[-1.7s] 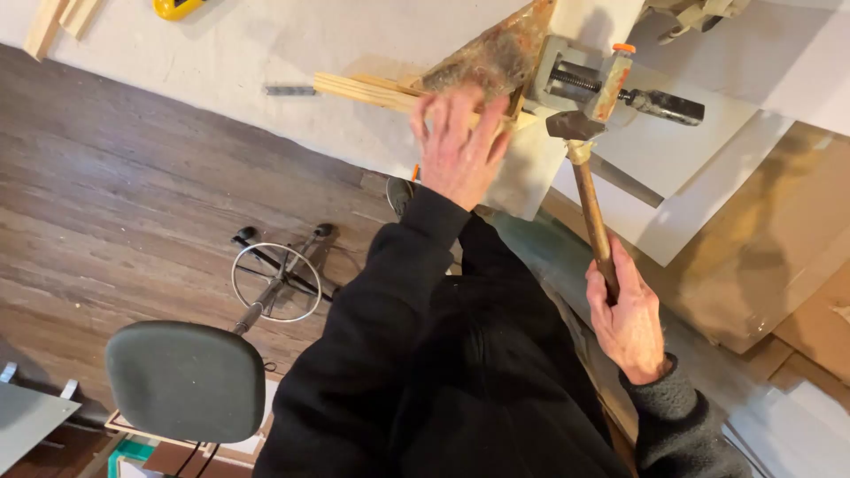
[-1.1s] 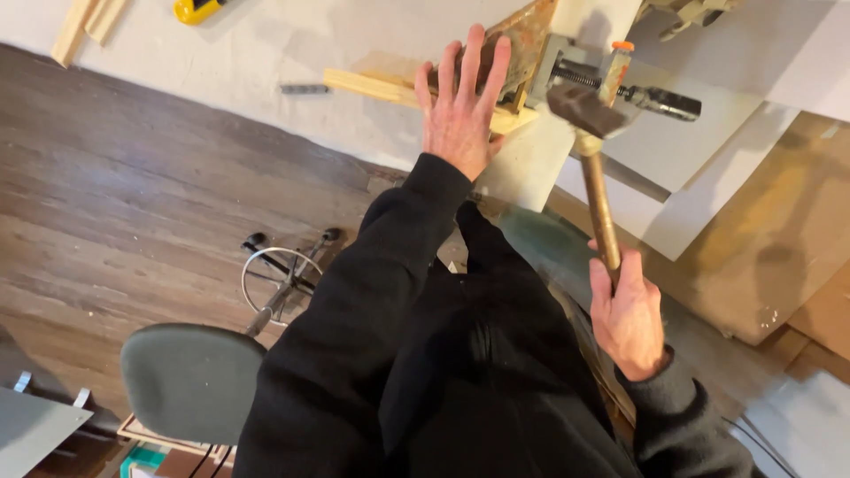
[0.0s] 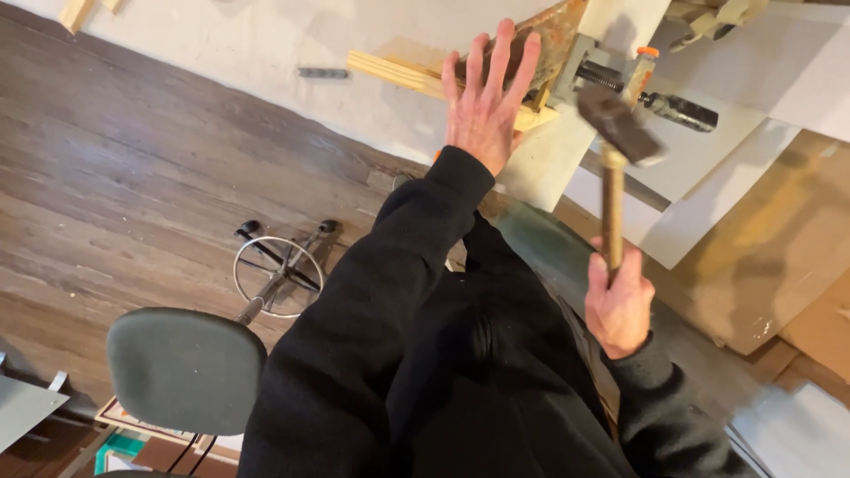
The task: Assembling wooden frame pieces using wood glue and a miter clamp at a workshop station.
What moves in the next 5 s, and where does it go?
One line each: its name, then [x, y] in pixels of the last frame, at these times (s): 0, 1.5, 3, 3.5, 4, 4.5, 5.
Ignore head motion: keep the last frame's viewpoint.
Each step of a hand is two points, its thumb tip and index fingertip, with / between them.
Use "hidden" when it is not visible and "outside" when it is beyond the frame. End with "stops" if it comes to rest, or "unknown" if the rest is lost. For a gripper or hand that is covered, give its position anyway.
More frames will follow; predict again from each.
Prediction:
rusty triangular plate: [542, 46] [528, 54] [528, 54] [528, 54] [552, 27] outside outside
left hand: [519, 124]/[530, 35] [482, 225]/[448, 209] [426, 216]/[453, 225] [494, 115]/[462, 40] [521, 93]/outside [478, 88]/[442, 30] [444, 244]/[431, 226]
right hand: [595, 256]/[601, 240] outside [672, 123]/[711, 106] [710, 94]/[711, 86] [695, 93]/[688, 89] [696, 97]/[671, 122] [675, 121]/[692, 96]

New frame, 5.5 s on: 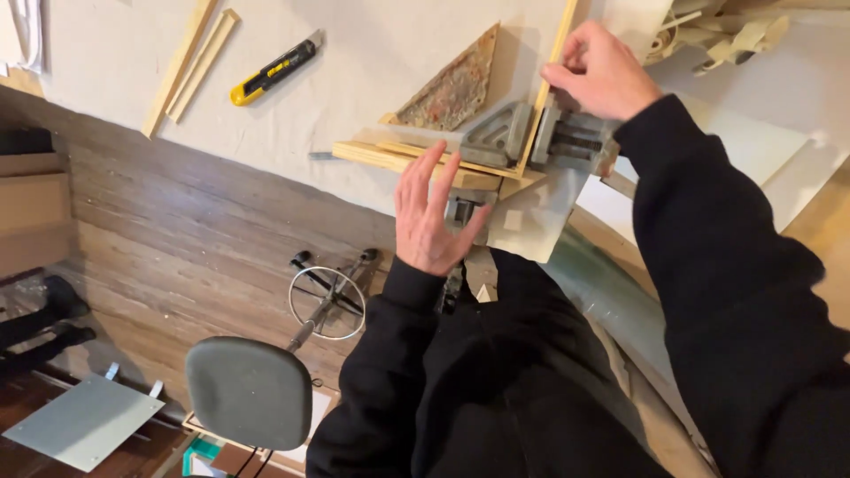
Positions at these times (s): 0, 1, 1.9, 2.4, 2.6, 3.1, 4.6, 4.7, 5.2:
L-shaped wooden frame corner: [550, 73] outside outside outside outside outside [196, 43] [214, 46] [211, 46]
black clamp screw handle: [644, 156] [601, 145] stops
left hand: [482, 209]/[452, 155] [58, 212]/outside outside outside outside outside [190, 144]/[173, 137] [205, 140]/[189, 133] [206, 144]/[184, 131]
right hand: [547, 74]/[574, 64] [132, 207]/[122, 135] [3, 222]/outside [21, 303]/outside [24, 355]/outside outside [355, 171]/[356, 210] [327, 167]/[331, 178] [316, 79]/[303, 62]

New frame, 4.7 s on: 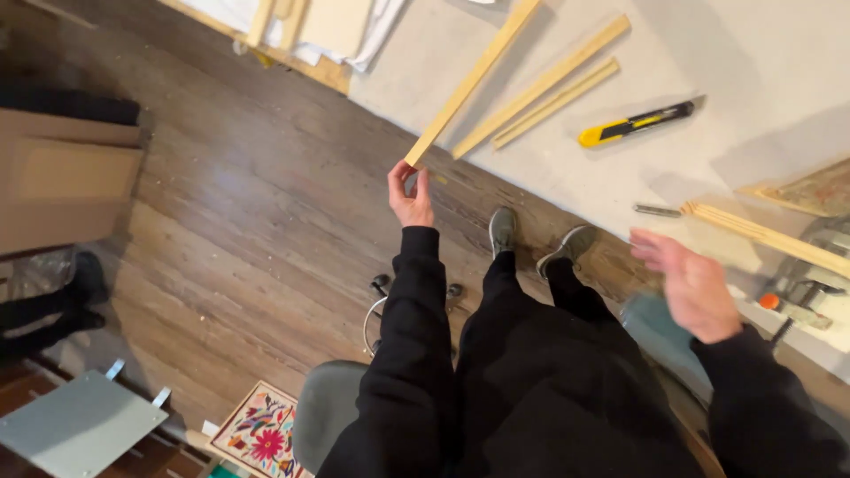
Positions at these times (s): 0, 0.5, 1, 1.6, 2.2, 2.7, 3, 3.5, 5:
yellow and black utility knife: [640, 122] [613, 128] outside outside outside outside outside outside [686, 134]
L-shaped wooden frame corner: [471, 82] [468, 81] [495, 61] stops
long wooden strip: [541, 86] [541, 86] [541, 86] [541, 86] [541, 86] [541, 86] [541, 86] [541, 86] [661, 146]
short wooden strip: [556, 104] [556, 104] [556, 104] [556, 104] [556, 104] [556, 104] [556, 104] [556, 104] [713, 123]
left hand: [423, 171]/[406, 162] [429, 176]/[407, 160] [721, 278]/[757, 253] [814, 262]/outside [820, 260]/outside [819, 260]/outside [821, 267]/outside [727, 292]/[722, 290] [658, 172]/[664, 126]
right hand: [667, 236]/[636, 241] [618, 138]/[608, 119] outside outside outside outside outside outside/[828, 272] [702, 117]/[695, 109]

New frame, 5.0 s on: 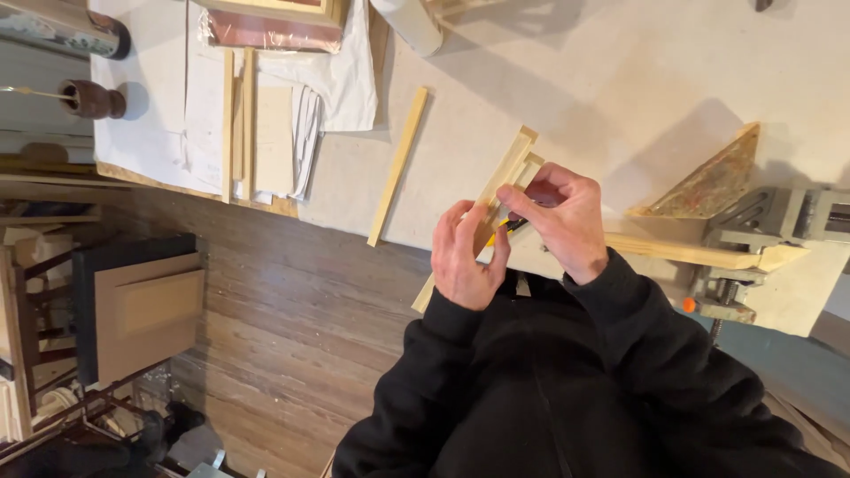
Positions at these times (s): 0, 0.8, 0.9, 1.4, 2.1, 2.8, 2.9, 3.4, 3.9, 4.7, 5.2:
white glue bottle: [409, 23] [409, 23] [409, 23] [409, 23] [409, 23] [409, 23] [409, 23] [409, 23] [458, 48] [606, 26] [610, 38]
long wooden strip: [475, 219] [473, 243] [472, 237] [436, 217] [376, 221] [369, 211] [369, 210] [325, 263] [291, 307] [362, 239] [359, 241]
short wooden strip: [510, 194] [509, 221] [506, 220] [470, 203] [404, 206] [398, 204] [398, 204] [349, 240] [310, 280] [395, 242] [395, 243]
left hand: [501, 231]/[481, 202] [516, 238]/[492, 211] [517, 236]/[492, 205] [490, 215]/[467, 181] [436, 209]/[408, 183] [425, 201]/[399, 187] [425, 201]/[399, 188] [367, 243]/[343, 227] [328, 275]/[302, 257] [434, 243]/[410, 209] [433, 248]/[413, 207]
right hand: [503, 190]/[506, 181] [514, 204]/[520, 190] [513, 201]/[519, 184] [494, 179]/[504, 159] [432, 183]/[449, 152] [431, 184]/[437, 167] [431, 185]/[436, 168] [453, 46]/[382, 63] [447, 67]/[457, 43] [621, 51]/outside [636, 51]/outside

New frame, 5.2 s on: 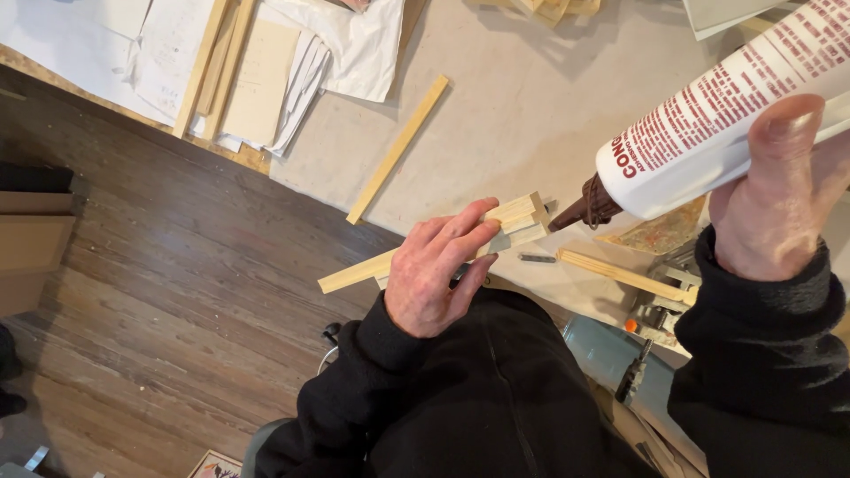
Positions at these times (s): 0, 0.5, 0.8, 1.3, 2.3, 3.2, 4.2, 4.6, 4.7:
white glue bottle: [728, 117] [715, 118] [714, 122] [707, 120] [556, 57] [518, 46] stops
long wooden strip: [428, 244] [424, 244] [426, 245] [426, 244] [388, 274] [422, 260] [464, 288] stops
short wooden strip: [465, 255] [461, 255] [463, 256] [462, 255] [425, 275] [452, 277] [495, 308] stops
left hand: [484, 264]/[492, 221] [482, 264]/[489, 220] [484, 265]/[491, 221] [484, 266]/[490, 222] [450, 279]/[447, 242] [472, 289]/[484, 247] [517, 319]/[534, 279] stops
right hand: [773, 141]/[793, 67] [760, 139]/[758, 86] [749, 141]/[752, 84] [735, 150]/[763, 78] [534, 82]/[529, 53] [584, 254]/[547, 232] [621, 283]/[591, 258] [625, 306]/[595, 293] [642, 324]/[607, 315]

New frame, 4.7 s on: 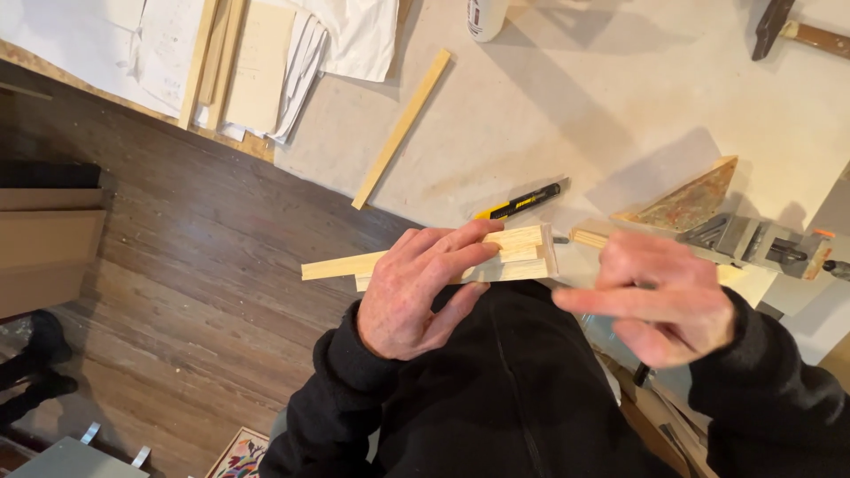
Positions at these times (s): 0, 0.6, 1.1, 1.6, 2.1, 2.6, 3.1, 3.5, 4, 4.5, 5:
long wooden strip: [421, 255] [414, 255] [455, 261] [488, 286] [482, 305] [441, 315] [484, 296] [653, 330] [728, 350] [748, 343] [800, 221]
short wooden strip: [454, 275] [449, 265] [488, 281] [519, 307] [520, 322] [468, 330] [509, 326] [677, 368] [752, 385] [788, 398] [695, 273]
left hand: [478, 288]/[488, 245] [478, 270]/[486, 229] [506, 294]/[515, 250] [534, 319]/[552, 280] [528, 333]/[544, 303] [470, 338]/[481, 312] [526, 343]/[562, 328] [687, 391]/[731, 385] [768, 413]/[802, 407] [795, 441]/[832, 437] [714, 292]/[721, 273]
right hand: [613, 290]/[572, 281] [565, 287]/[536, 242] [645, 298]/[605, 240] [694, 359]/[644, 309] [690, 331]/[625, 295] [551, 314]/[558, 295] [604, 372]/[609, 364] [786, 379]/[770, 395] [810, 369]/[806, 377] [760, 354]/[726, 329] [811, 212]/[823, 185]

